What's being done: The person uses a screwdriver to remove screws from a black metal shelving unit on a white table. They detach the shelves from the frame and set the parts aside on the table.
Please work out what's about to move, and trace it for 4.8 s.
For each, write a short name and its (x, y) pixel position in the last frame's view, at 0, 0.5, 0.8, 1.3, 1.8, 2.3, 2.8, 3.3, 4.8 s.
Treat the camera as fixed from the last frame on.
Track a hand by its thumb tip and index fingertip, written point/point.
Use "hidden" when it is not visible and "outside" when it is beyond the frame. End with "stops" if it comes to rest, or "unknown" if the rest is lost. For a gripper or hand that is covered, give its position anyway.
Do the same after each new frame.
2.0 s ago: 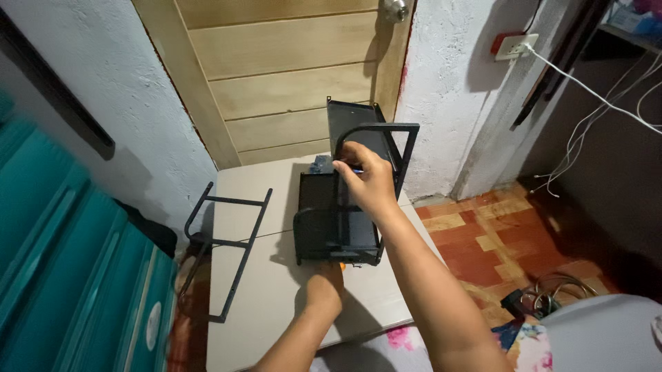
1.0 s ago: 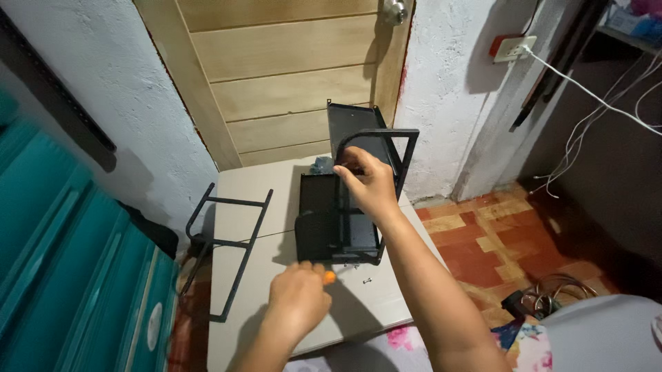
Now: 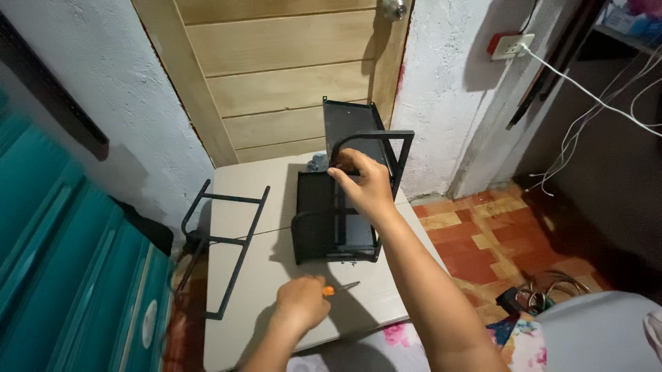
orange-handled screwdriver: (331, 290) (327, 293) (327, 284) (338, 303) (327, 293) (316, 284) (320, 277) (318, 253) (310, 227)
left hand: (319, 300)/(320, 286) (312, 309)/(313, 294) (316, 299)/(314, 285) (320, 316)/(323, 292) (306, 304)/(315, 290) (296, 297)/(301, 279) (303, 288)/(307, 274) (300, 275)/(301, 254) (301, 259)/(294, 241)
right hand: (330, 170)/(338, 154) (331, 172)/(337, 158) (331, 172)/(339, 157) (333, 174)/(337, 161) (335, 175)/(339, 163) (335, 175)/(339, 165) (336, 174)/(339, 165) (346, 170)/(340, 161) (338, 173)/(336, 170)

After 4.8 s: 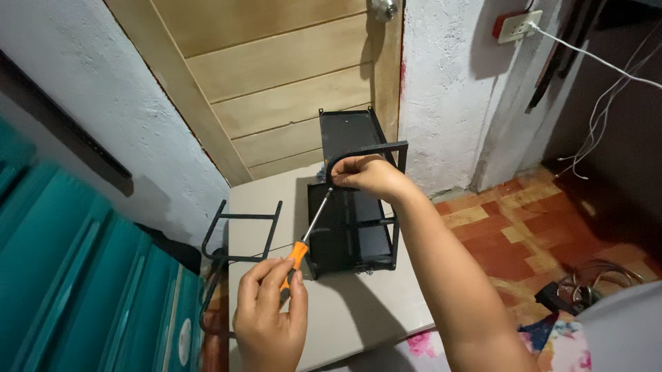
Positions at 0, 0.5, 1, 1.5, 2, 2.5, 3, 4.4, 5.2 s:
left hand: (297, 276)/(287, 259) (303, 276)/(292, 259) (305, 275)/(294, 259) (302, 277)/(290, 262) (305, 282)/(289, 259) (292, 269)/(284, 257) (302, 272)/(291, 251) (304, 256)/(294, 238) (297, 266)/(292, 235)
right hand: (336, 183)/(334, 180) (334, 184)/(334, 182) (332, 183)/(331, 181) (327, 184)/(325, 180) (325, 183)/(323, 181) (324, 185)/(322, 182) (325, 183)/(322, 180) (325, 178)/(321, 172) (325, 177)/(323, 174)

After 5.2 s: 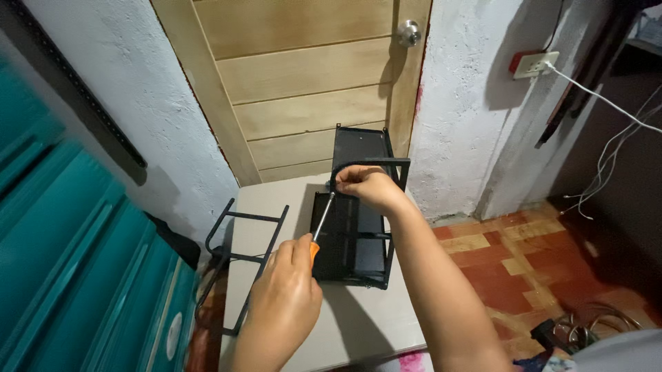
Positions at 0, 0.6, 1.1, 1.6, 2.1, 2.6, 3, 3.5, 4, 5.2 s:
orange-handled screwdriver: (314, 242) (317, 240) (319, 224) (322, 219) (322, 221) (318, 220) (319, 223) stops
left hand: (308, 269)/(306, 239) (317, 272)/(313, 246) (320, 258)/(318, 234) (323, 253)/(321, 229) (325, 252)/(322, 229) (321, 242)/(313, 232) (314, 244)/(309, 235) (319, 253)/(313, 241) (326, 255)/(316, 241) (318, 251)/(313, 234)

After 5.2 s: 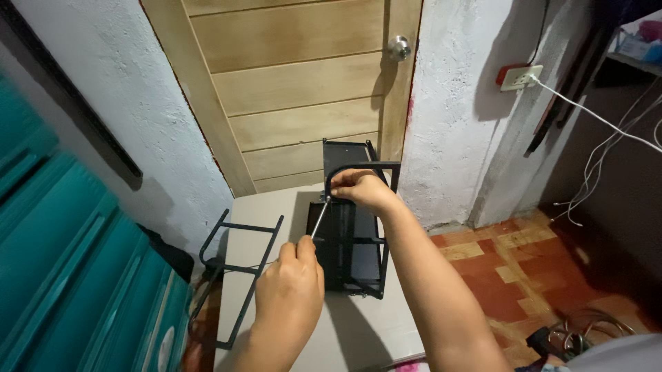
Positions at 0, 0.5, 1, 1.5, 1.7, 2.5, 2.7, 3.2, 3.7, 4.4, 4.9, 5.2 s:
left hand: (312, 261)/(307, 245) (317, 274)/(308, 238) (311, 275)/(307, 247) (312, 269)/(318, 246) (314, 269)/(320, 247) (304, 258)/(308, 238) (303, 252)/(297, 245) (297, 264)/(297, 249) (300, 256)/(297, 247) (302, 263)/(302, 243) (307, 267)/(306, 244) (303, 266)/(303, 252)

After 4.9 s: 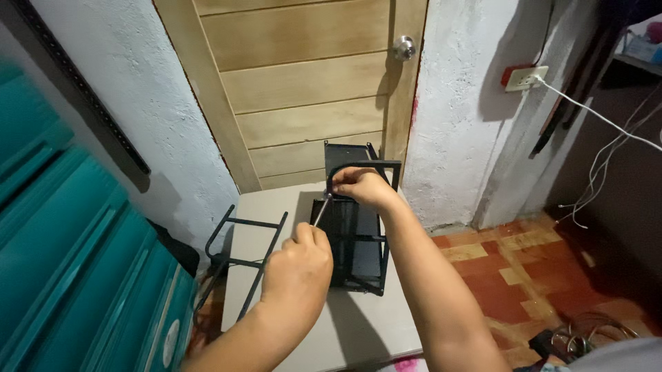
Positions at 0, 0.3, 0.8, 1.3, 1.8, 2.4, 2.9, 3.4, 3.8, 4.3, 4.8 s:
orange-handled screwdriver: (316, 224) (315, 226) (299, 231) (301, 251) (311, 266) (335, 297) (337, 296) (341, 290) stops
left hand: (306, 258)/(305, 236) (302, 257)/(303, 243) (293, 242)/(295, 232) (296, 263)/(299, 247) (308, 277)/(314, 265) (328, 303)/(336, 297) (326, 304)/(335, 299) (337, 285)/(337, 279) (322, 226)/(320, 223) (336, 202)/(327, 200) (333, 198)/(326, 197)

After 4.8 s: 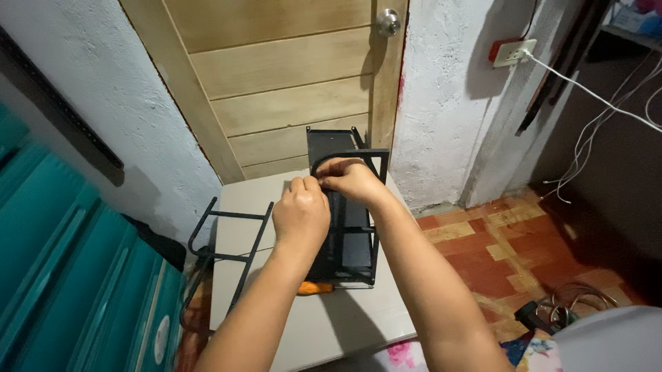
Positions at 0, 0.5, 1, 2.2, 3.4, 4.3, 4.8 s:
black metal shelving unit: (340, 209) (339, 210) (338, 210) (340, 211) (336, 201) (315, 204) (311, 204)
left hand: (317, 190)/(309, 189) (310, 185)/(304, 191) (308, 188)/(316, 180) (318, 200)/(316, 182) (316, 193)/(318, 171) (305, 201)/(300, 184) (305, 201)/(298, 182)
right hand: (320, 183)/(317, 175) (322, 183)/(318, 176) (325, 186)/(320, 179) (373, 244)/(384, 228) (378, 206)/(384, 188) (358, 198)/(362, 184) (355, 233)/(358, 220)

